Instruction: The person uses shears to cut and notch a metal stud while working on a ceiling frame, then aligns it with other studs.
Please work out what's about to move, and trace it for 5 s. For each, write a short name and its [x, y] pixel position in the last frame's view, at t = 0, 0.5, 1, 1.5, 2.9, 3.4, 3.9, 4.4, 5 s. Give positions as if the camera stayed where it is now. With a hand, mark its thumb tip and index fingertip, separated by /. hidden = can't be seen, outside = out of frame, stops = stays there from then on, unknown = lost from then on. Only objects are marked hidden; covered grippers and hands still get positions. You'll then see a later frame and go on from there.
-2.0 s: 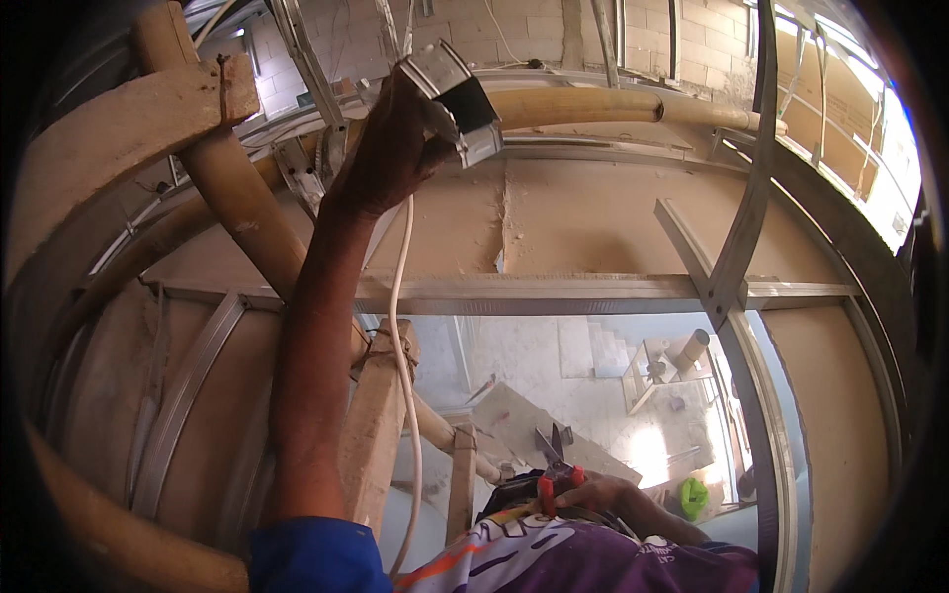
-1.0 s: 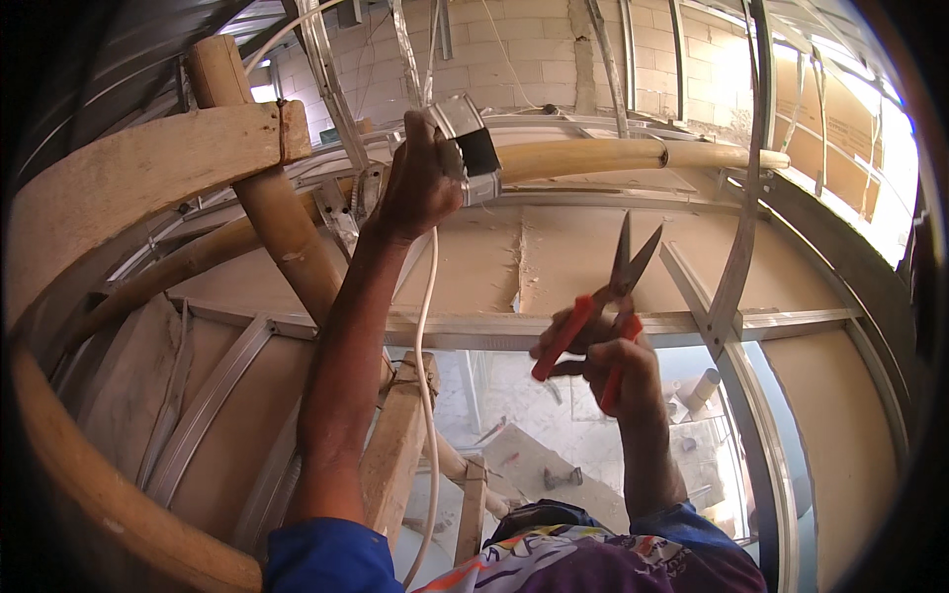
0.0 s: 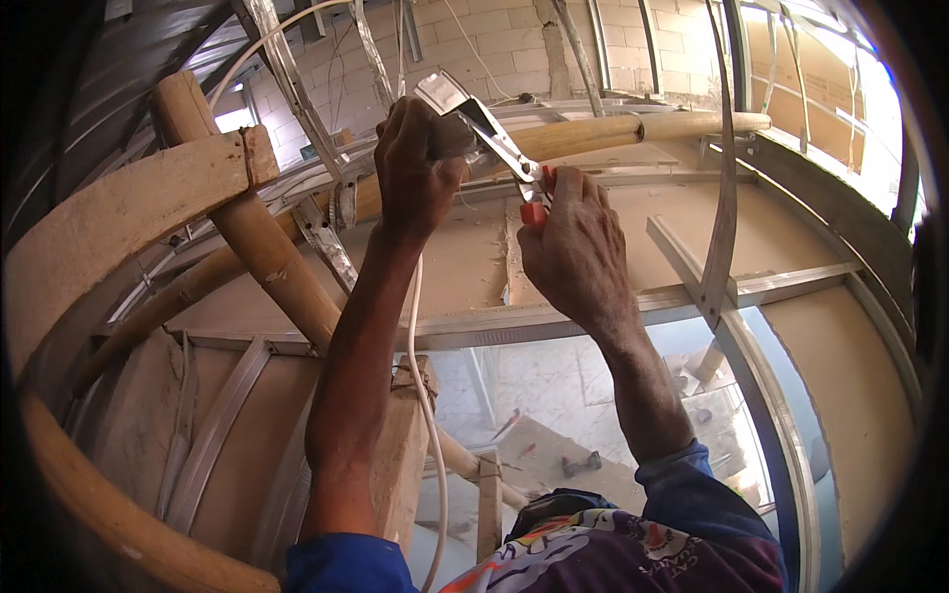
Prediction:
metal stud with notched end: [442, 130] [426, 112] [421, 113] [366, 116] [468, 147] [461, 179] [473, 171] [468, 168] [457, 199]
red-handled metal shears: [525, 172] [509, 150] [538, 127] [551, 190] [571, 222] [630, 252] [784, 263] [692, 304] [599, 282]
left hand: [455, 142]/[445, 122] [436, 132]/[430, 99] [444, 130]/[426, 91] [413, 130]/[392, 108] [484, 147]/[470, 121] [479, 174]/[454, 133] [483, 152]/[474, 136] [477, 154]/[465, 132] [454, 158]/[445, 136]
right hand: [538, 220]/[554, 180] [517, 187]/[537, 174] [557, 152]/[558, 128] [543, 238]/[541, 220] [585, 267]/[581, 257] [602, 272]/[597, 265] [716, 297]/[685, 262] [605, 278]/[600, 255] [570, 277]/[565, 281]

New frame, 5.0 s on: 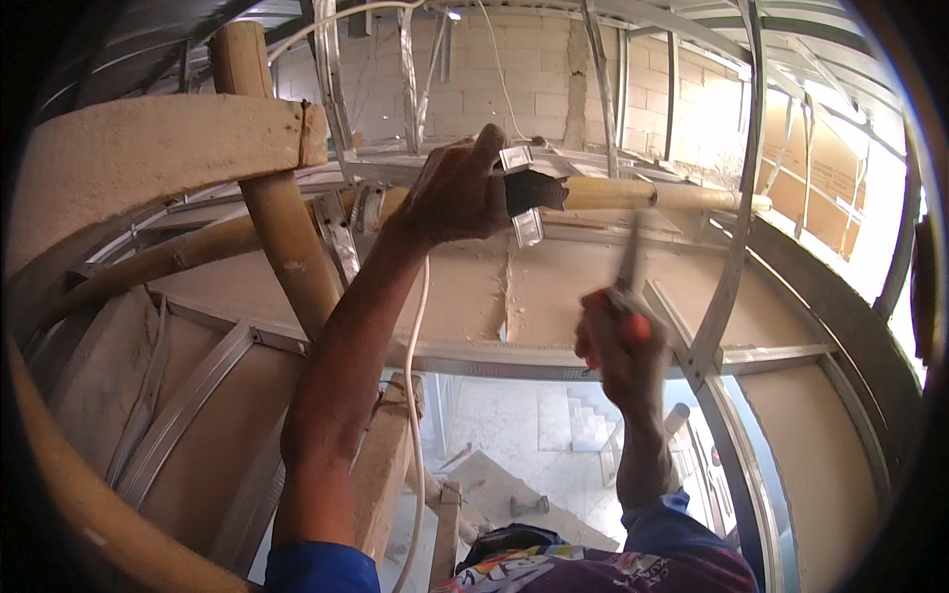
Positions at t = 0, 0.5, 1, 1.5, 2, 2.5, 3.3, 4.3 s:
metal stud with notched end: [494, 193] [502, 162] [496, 160] [457, 152] [460, 147] [456, 146] [453, 143] [443, 155]
red-handled metal shears: [623, 296] [736, 321] [570, 254] [595, 227] [598, 192] [598, 187] [644, 201] [606, 268]
left hand: [500, 152]/[494, 129] [529, 162]/[511, 121] [501, 143]/[494, 114] [540, 153]/[528, 114] [549, 146]/[541, 107] [554, 146]/[546, 110] [553, 147]/[556, 104] [517, 177]/[533, 156]
right hand: [597, 288]/[588, 291] [659, 305]/[637, 293] [588, 299]/[587, 294] [576, 268]/[591, 243] [584, 228]/[595, 209] [586, 222]/[592, 213] [618, 218]/[621, 216] [602, 305]/[613, 291]

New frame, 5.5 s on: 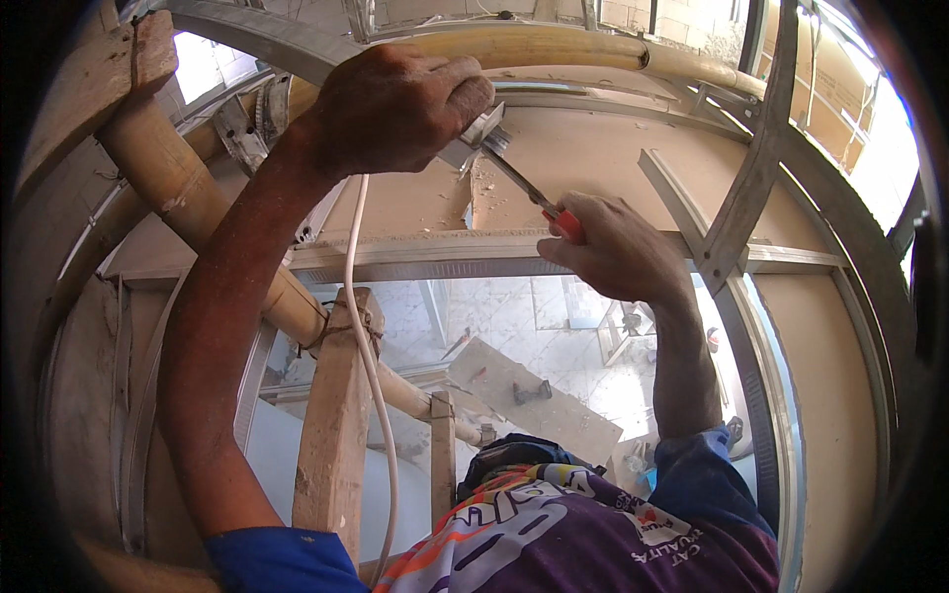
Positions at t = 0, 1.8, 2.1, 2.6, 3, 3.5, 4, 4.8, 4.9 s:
metal stud with notched end: [326, 62] [321, 65] [324, 61] [368, 59] [369, 56] [335, 69] [343, 15] [353, 4] outside
red-handled metal shears: [546, 205] [517, 184] [523, 183] [561, 185] [628, 168] [527, 164] [694, 168] [570, 142] [487, 111]
left hand: [436, 116]/[463, 95] [432, 119]/[450, 98] [445, 107]/[465, 94] [430, 86]/[421, 16] [427, 105]/[417, 5] [414, 114]/[392, 22] [403, 52]/outside [391, 29]/outside [393, 21]/outside
right hand: [549, 248]/[570, 239] [528, 227]/[533, 205] [543, 217]/[547, 200] [548, 213]/[557, 198] [582, 170]/[583, 176] [538, 192]/[541, 193] [589, 159]/[563, 171] [490, 139]/[494, 137] [489, 135]/[500, 130]

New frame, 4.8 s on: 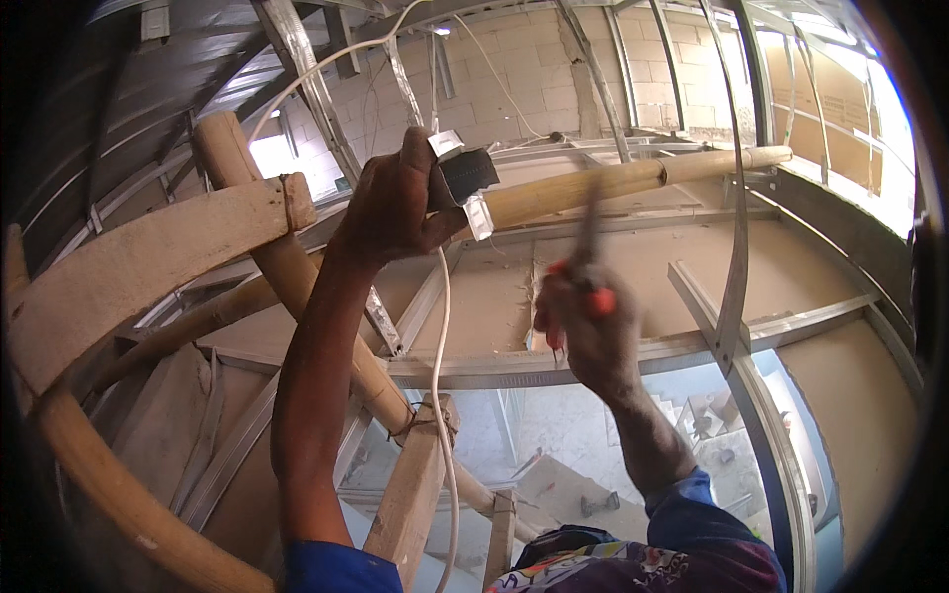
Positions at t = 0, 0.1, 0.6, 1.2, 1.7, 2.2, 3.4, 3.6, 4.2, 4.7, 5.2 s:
metal stud with notched end: [437, 184] [447, 167] [490, 146] [549, 105] [657, 181] [664, 246] [566, 291] [564, 280] [548, 287] [562, 284] [563, 284]
red-handled metal shears: [584, 274] [529, 260] [662, 266] [663, 269] [660, 243] [655, 242] [556, 235] [560, 232] [554, 251] [557, 229] [552, 228]
left hand: [463, 201]/[439, 152] [464, 194]/[438, 148] [520, 163]/[519, 89] [800, 109]/[808, 100] unknown
right hand: [531, 279]/[536, 276] [530, 277]/[539, 271] [624, 279]/[620, 273] [653, 231]/[636, 219] [680, 203]/[632, 212] [693, 225]/[616, 213] [547, 268]/[555, 268] [546, 260]/[552, 257] [532, 248]/[541, 246] stops

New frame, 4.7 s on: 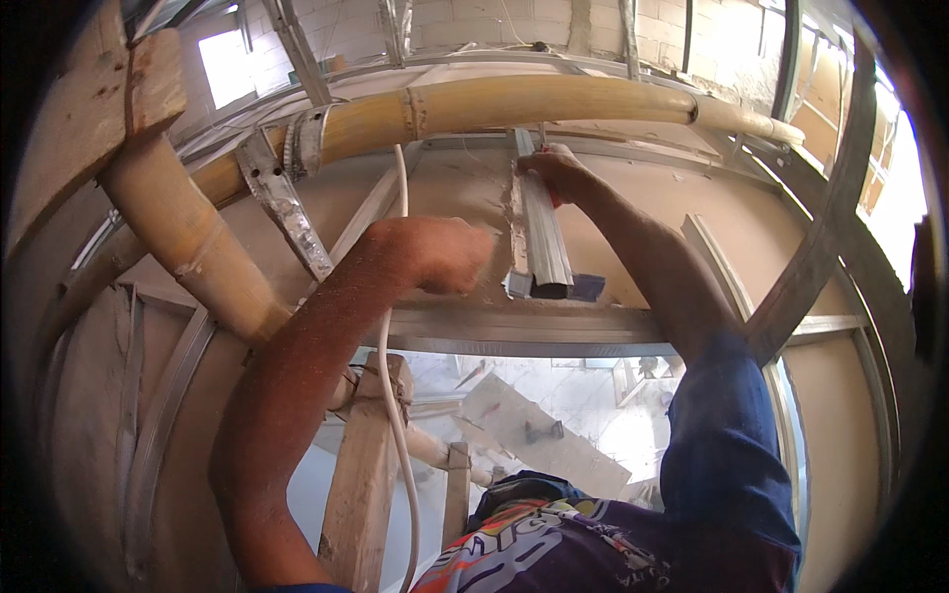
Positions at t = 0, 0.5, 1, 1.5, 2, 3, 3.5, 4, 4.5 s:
metal stud with notched end: [540, 215] [544, 216] [545, 217] [535, 222] [518, 222] [536, 227] [529, 227] [525, 229] [534, 229]
red-handled metal shears: [543, 148] [540, 147] [536, 147] [535, 149] [546, 183] [548, 202] stops
left hand: [452, 274]/[452, 276] [445, 280]/[443, 281] [510, 286]/[483, 279] [562, 254]/[517, 223] [545, 253]/[508, 225] [544, 251]/[511, 271] [522, 305]/[515, 287] [518, 303]/[512, 289] [533, 298]/[512, 292]
right hand: [519, 167]/[524, 166] [516, 173]/[523, 173] [514, 176]/[522, 175] [514, 174]/[524, 178] [517, 177]/[533, 175] [513, 187]/[528, 187] [512, 185]/[523, 187] [514, 189]/[521, 189] [523, 185]/[524, 183]

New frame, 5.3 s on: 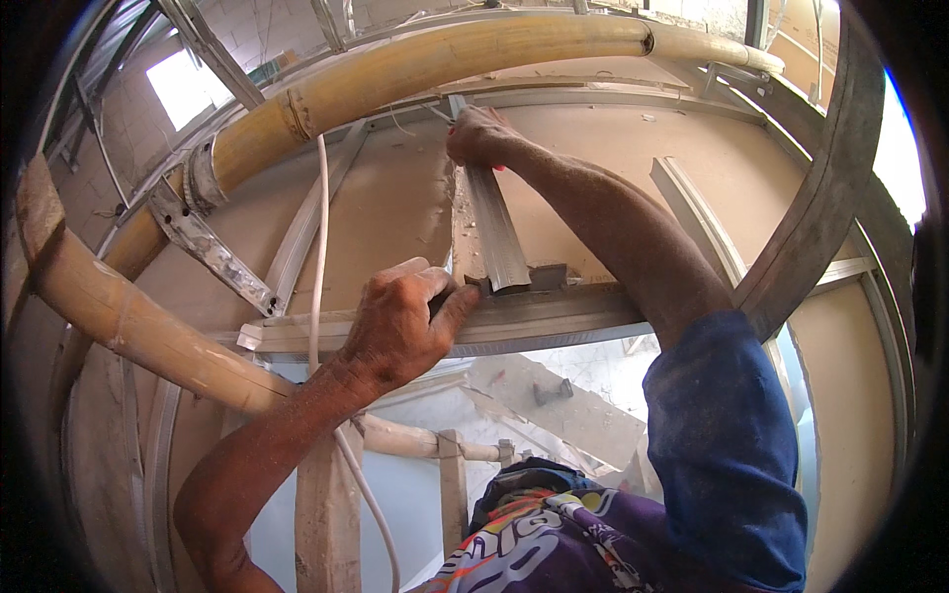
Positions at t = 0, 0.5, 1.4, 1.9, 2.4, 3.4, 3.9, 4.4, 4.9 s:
metal stud with notched end: [488, 205] [482, 200] [471, 206] [478, 203] [461, 237] [158, 91] [140, 102] [146, 79] [395, 116]
red-handled metal shears: [495, 163] [490, 160] [483, 164] [484, 160] [488, 184] [543, 467] [546, 523] [784, 529] [726, 462]
left hand: [473, 294]/[444, 301] [470, 288]/[437, 302] [470, 371]/[419, 307] [358, 280]/[376, 224] [448, 275]/[460, 212] [238, 27]/[207, 39] outside/[142, 40] [209, 6]/outside [484, 158]/outside
right hand: [461, 152]/[464, 144] [454, 146]/[460, 137] [447, 145]/[452, 143] [457, 148]/[459, 149] [437, 161]/[443, 162] [566, 454]/[528, 470] [555, 530]/[540, 510] [712, 568]/[751, 508] [674, 547]/[712, 428]

